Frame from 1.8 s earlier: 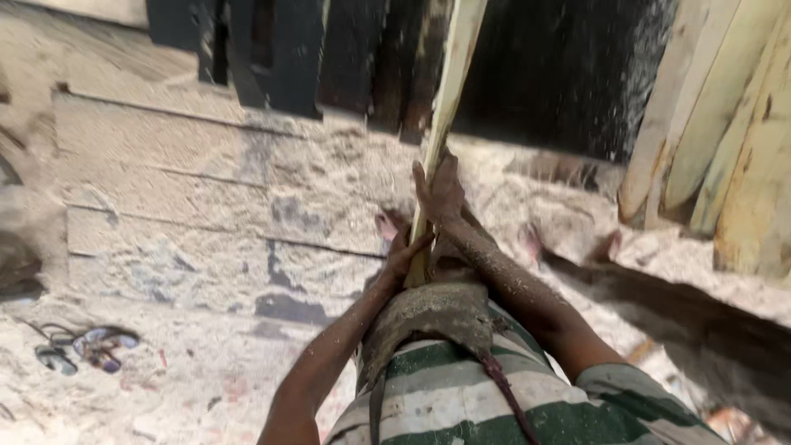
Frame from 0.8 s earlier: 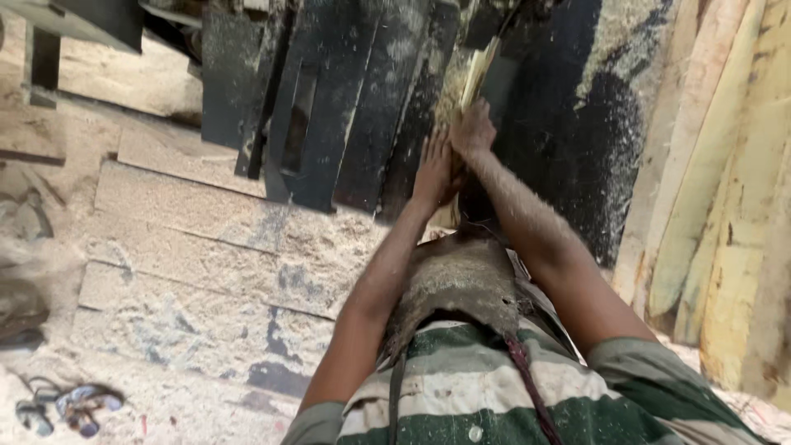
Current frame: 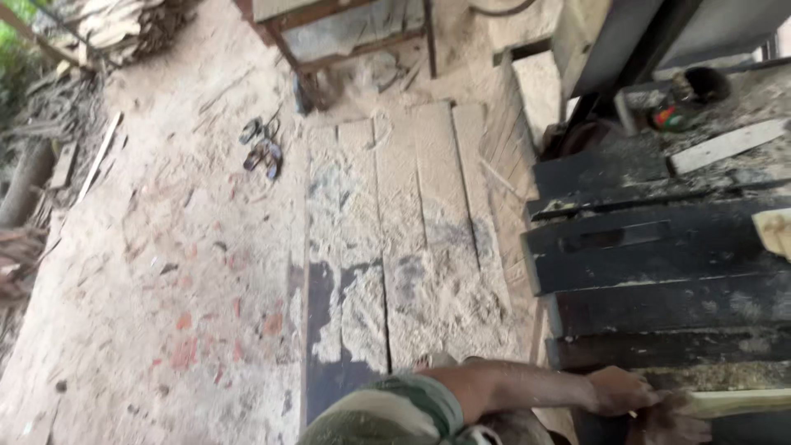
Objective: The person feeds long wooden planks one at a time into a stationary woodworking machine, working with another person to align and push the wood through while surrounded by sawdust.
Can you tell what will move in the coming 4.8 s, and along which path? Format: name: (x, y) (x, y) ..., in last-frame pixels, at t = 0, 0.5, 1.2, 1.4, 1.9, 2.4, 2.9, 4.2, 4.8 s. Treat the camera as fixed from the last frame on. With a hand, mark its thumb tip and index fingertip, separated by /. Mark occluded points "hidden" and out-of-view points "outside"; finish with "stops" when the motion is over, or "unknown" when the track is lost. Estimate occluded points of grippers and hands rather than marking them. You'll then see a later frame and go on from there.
pale thin sawn plank: (735, 403) (757, 328) outside outside outside outside outside outside outside
left hand: (644, 410)/(670, 398) (710, 341)/(711, 338) (510, 403)/(518, 392) (427, 415)/(419, 416) (449, 393)/(445, 380) (436, 401)/(436, 381) outside outside outside
right hand: (711, 288)/(730, 291) (671, 431)/(710, 429) outside outside outside outside outside outside outside

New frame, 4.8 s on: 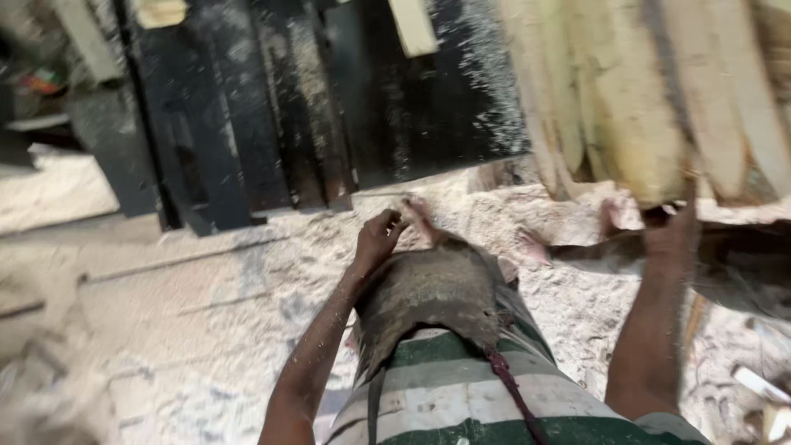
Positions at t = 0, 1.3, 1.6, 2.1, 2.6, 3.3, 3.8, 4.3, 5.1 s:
yellowish plank with dark speckles: (630, 99) (344, 168) (347, 138) (321, 39) outside outside outside outside (372, 58)
left hand: (407, 223)/(398, 218) (384, 286)/(378, 281) (380, 264)/(382, 267) (371, 168)/(336, 151) (328, 53)/(294, 39) (337, 103)/(327, 73) (309, 50)/(289, 21) (333, 173)/(326, 171) (406, 204)/(392, 200)
right hand: (682, 171)/(678, 166) (380, 236)/(391, 207) (377, 213)/(391, 186) (369, 127)/(376, 102) (340, 20)/outside (364, 63)/(365, 49) outside outside (381, 123)/(402, 73)

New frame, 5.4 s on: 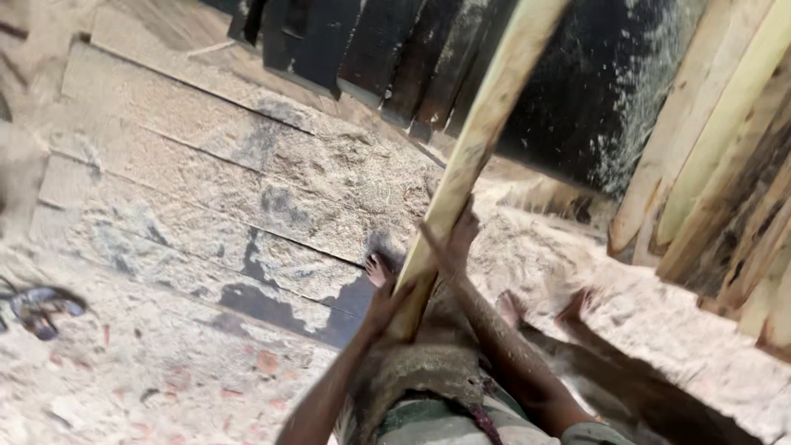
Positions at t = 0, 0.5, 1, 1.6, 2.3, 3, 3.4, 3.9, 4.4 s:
yellowish plank with dark speckles: (482, 136) (467, 105) (521, 26) outside outside outside outside outside (557, 62)
left hand: (408, 287)/(406, 284) (393, 264)/(388, 266) (481, 189)/(444, 126) (487, 103)/(479, 34) (461, 108)/(477, 76) (449, 128)/(464, 99) (395, 225)/(388, 220) (385, 278)/(384, 277) (376, 238)/(366, 226)
right hand: (415, 221)/(468, 192) (400, 200)/(455, 172) (454, 111)/(513, 78) (490, 15)/outside (508, 81)/(512, 65) outside unknown

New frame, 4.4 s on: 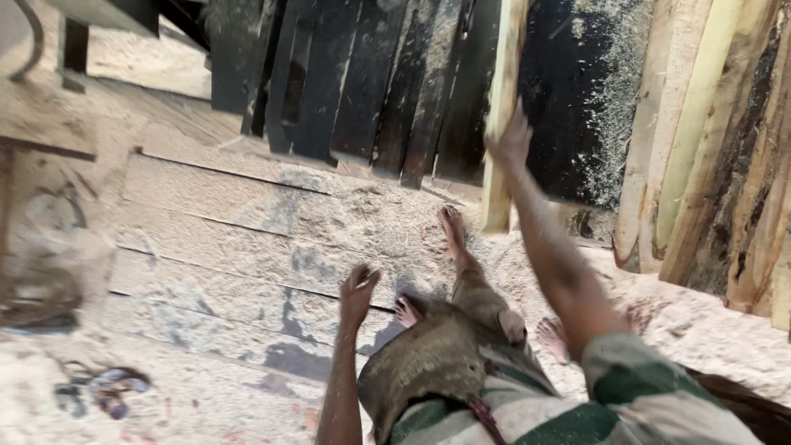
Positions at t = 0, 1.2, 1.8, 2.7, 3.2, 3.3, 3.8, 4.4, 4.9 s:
yellowish plank with dark speckles: (506, 93) (483, 108) (490, 21) (487, 73) (495, 16) (496, 9) outside outside (506, 4)
left hand: (378, 275)/(370, 267) (448, 277)/(441, 265) (479, 147)/(453, 106) (447, 168)/(465, 139) (466, 112)/(472, 82) (467, 98)/(473, 70) (470, 48)/(475, 15) (450, 95)/(452, 74) (410, 281)/(416, 292)
right hand: (486, 133)/(524, 98) (442, 200)/(478, 170) (453, 111)/(493, 85) (488, 141)/(488, 123) (497, 78)/(499, 62) (499, 64)/(501, 50) (503, 10)/outside (501, 61)/(497, 25) (518, 55)/(517, 13)

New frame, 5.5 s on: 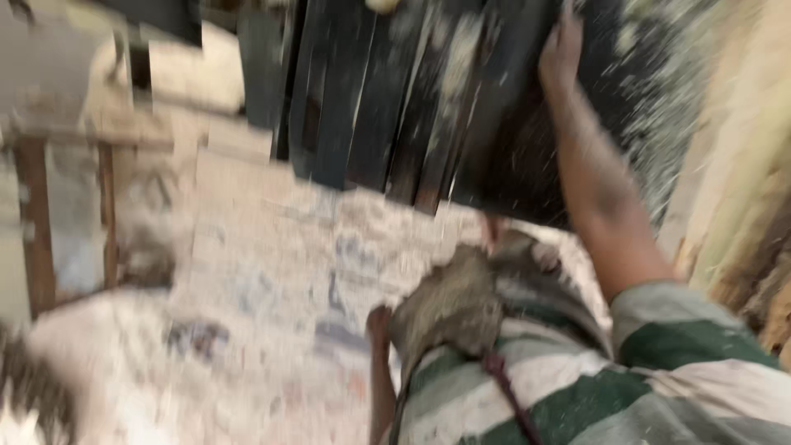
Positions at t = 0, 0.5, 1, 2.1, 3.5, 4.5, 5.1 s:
yellowish plank with dark speckles: (531, 23) (551, 14) (513, 182) (474, 244) (476, 104) (482, 100) (475, 144)
thick weathered brown slab: outside outside outside outside outside outside (713, 336)
left hand: (390, 300)/(392, 304) (388, 331)/(383, 329) (392, 313)/(386, 306) (450, 372)/(442, 360) (469, 180)/(453, 147) (467, 121)/(427, 83) (553, 289)/(553, 269)
right hand: (551, 38)/(553, 1) (559, 141)/(571, 124) (492, 215)/(535, 193) (445, 278)/(468, 257) (461, 145)/(492, 120) (532, 248)/(536, 230) (684, 375)/(662, 348)

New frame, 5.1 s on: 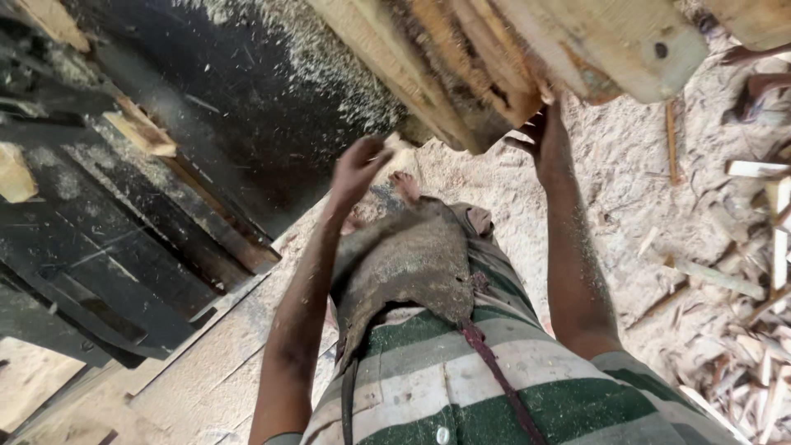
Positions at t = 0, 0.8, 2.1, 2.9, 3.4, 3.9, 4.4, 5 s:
thick weathered brown slab: (480, 56) (356, 143) (363, 164) (336, 113) (358, 124) (359, 121) (343, 102) (276, 13)
short tan slab with bark edge: hidden hidden (345, 86) (485, 82) outside hidden hidden hidden
left hand: (388, 152)/(384, 139) (375, 228)/(373, 220) (388, 224)/(386, 219) (389, 213)/(389, 215) (407, 213)/(408, 211) (416, 203)/(414, 201) (408, 193)/(392, 196) (328, 104)/(282, 100)
right hand: (550, 104)/(528, 103) (386, 185)/(396, 168) (412, 134)/(429, 104) (527, 110)/(523, 116) (521, 93)/(520, 82) (423, 131)/(429, 96) (400, 153)/(403, 112) (340, 53)/(340, 13)

